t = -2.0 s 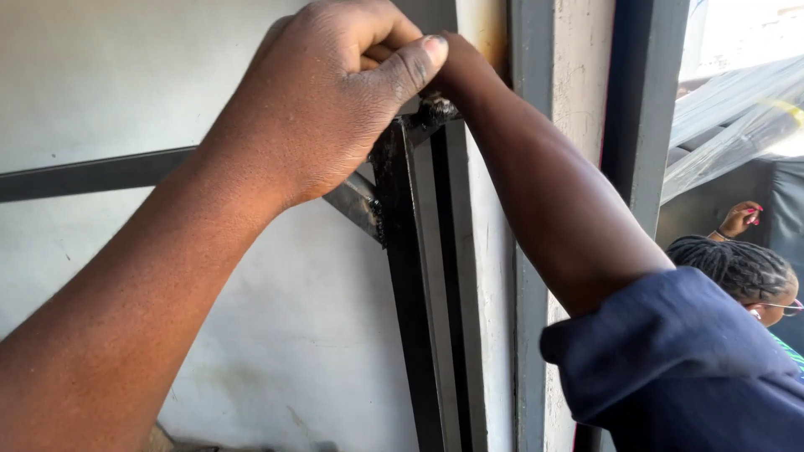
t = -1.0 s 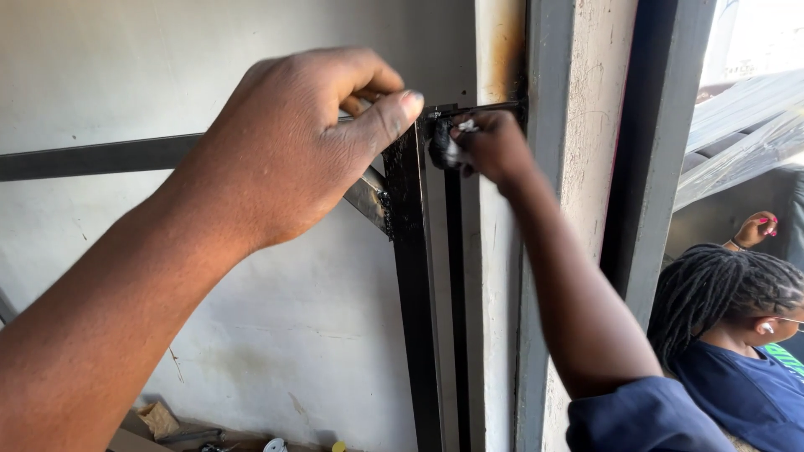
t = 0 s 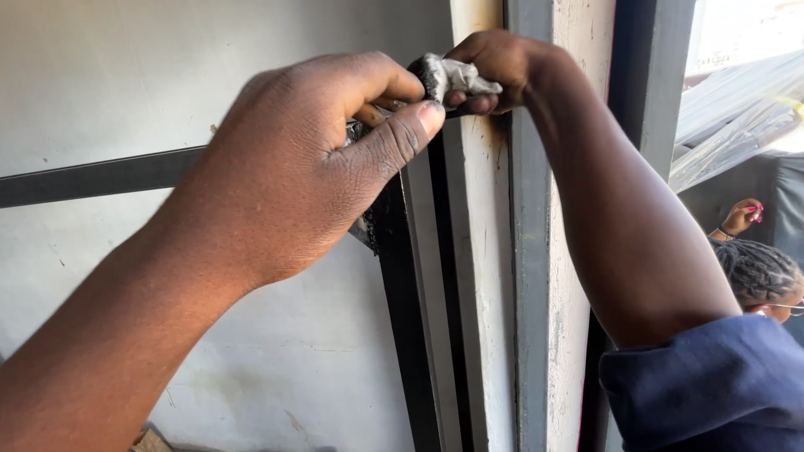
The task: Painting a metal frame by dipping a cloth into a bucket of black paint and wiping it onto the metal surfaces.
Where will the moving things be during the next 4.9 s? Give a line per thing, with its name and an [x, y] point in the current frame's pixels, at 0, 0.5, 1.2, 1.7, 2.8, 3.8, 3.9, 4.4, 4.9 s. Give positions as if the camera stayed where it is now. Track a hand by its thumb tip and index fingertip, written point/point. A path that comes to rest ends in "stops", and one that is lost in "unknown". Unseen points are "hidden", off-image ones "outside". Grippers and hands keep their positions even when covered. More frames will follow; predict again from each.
paint-soaked cloth: [445, 78] [425, 141] [360, 161] [383, 368] [360, 260] [253, 163] [308, 122] [354, 219] [348, 367]
left hand: [425, 110]/[425, 131] [345, 122]/[351, 137] [230, 167]/[261, 162] [141, 315]/[186, 275] outside/[147, 432] outside/[246, 444] outside outside outside
right hand: [449, 70]/[439, 89] [425, 126]/[442, 146] [365, 162]/[358, 153] [391, 361]/[379, 346] [363, 279]/[359, 262] [290, 169]/[277, 159] [310, 138]/[310, 140] [355, 221]/[349, 188] [358, 362]/[353, 357]

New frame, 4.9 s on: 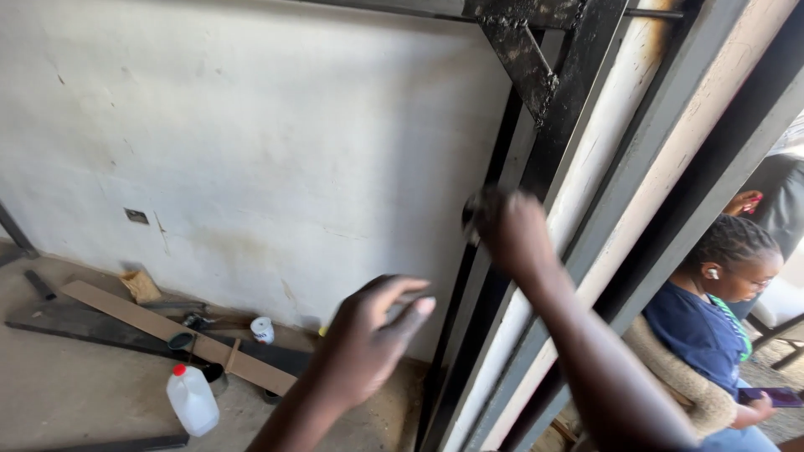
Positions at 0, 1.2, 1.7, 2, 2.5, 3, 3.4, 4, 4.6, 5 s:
paint-soaked cloth: [474, 216] outside outside outside outside outside stops
left hand: [425, 301]/[426, 283] outside outside outside outside outside outside outside outside outside
right hand: [487, 213]/[478, 209] outside outside outside outside outside outside outside outside outside

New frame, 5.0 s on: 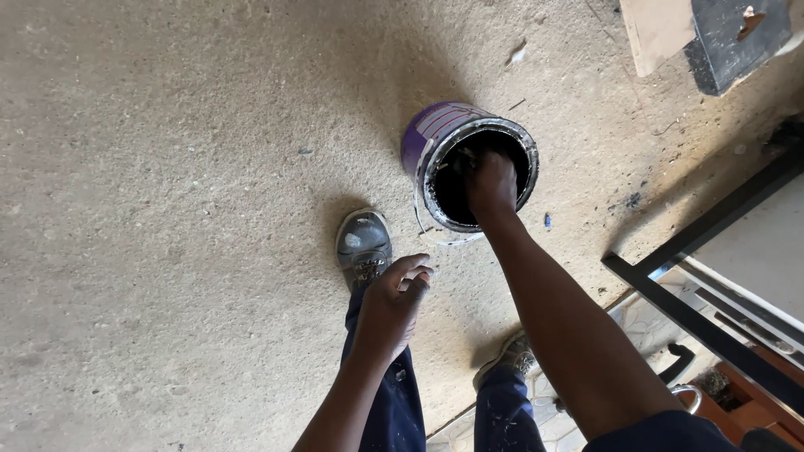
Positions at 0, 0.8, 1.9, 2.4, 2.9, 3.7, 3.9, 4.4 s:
paint-soaked cloth: [465, 163] [462, 191] [521, 161] [678, 235] hidden hidden hidden hidden
purple bucket of black paint: [472, 169] [472, 169] [497, 120] [542, 34] [542, 34] hidden hidden hidden
left hand: [423, 274]/[427, 256] [422, 249]/[413, 230] [450, 194]/[451, 170] [476, 192]/[438, 169] unknown
right hand: [466, 167]/[474, 170] [466, 183]/[468, 184] [532, 140]/[535, 147] [711, 163]/[687, 193] unknown

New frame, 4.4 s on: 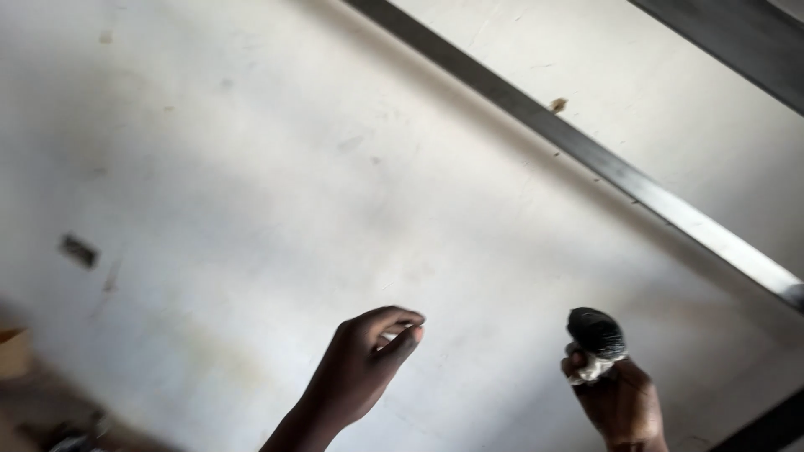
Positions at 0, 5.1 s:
paint-soaked cloth: [595, 340] [778, 250]
left hand: [419, 329]/[426, 324] [584, 120]/[557, 130]
right hand: [611, 349]/[589, 328] [789, 246]/[771, 242]

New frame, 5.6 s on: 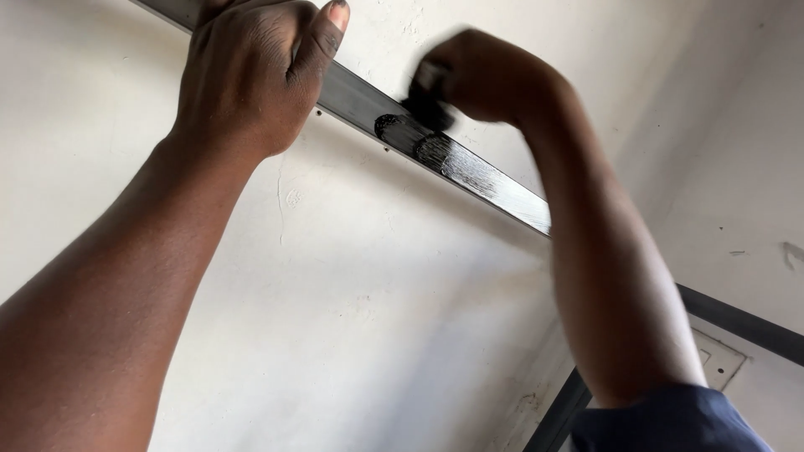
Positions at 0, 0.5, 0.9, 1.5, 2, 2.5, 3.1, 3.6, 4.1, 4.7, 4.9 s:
paint-soaked cloth: [428, 98] [618, 230] [403, 131] [314, 86] [572, 246] [240, 51] [568, 250] [658, 305] [622, 301] [701, 305] [720, 289]
left hand: [336, 6]/[288, 77] [353, 16]/[278, 78] [145, 55]/[102, 129] unknown
right hand: [452, 87]/[429, 105] [621, 221]/[628, 216] [412, 115]/[419, 118] [309, 90]/[320, 76] [578, 249]/[593, 243] [259, 40]/[267, 34] [580, 247]/[579, 236] [662, 312]/[670, 302] [623, 303]/[626, 292] [698, 310]/[702, 288] [721, 295]/[712, 282]

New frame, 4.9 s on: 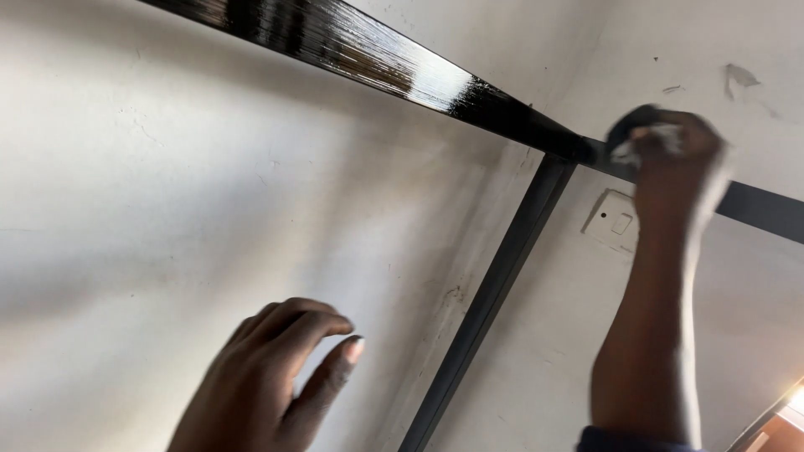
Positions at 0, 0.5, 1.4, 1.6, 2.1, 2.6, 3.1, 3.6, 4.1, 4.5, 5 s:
paint-soaked cloth: [638, 136] [577, 116] outside outside hidden hidden hidden hidden hidden hidden hidden
left hand: [350, 350]/[349, 341] [384, 343]/[377, 335] outside outside unknown
right hand: [638, 144]/[629, 129] [596, 105]/[584, 100] outside outside unknown

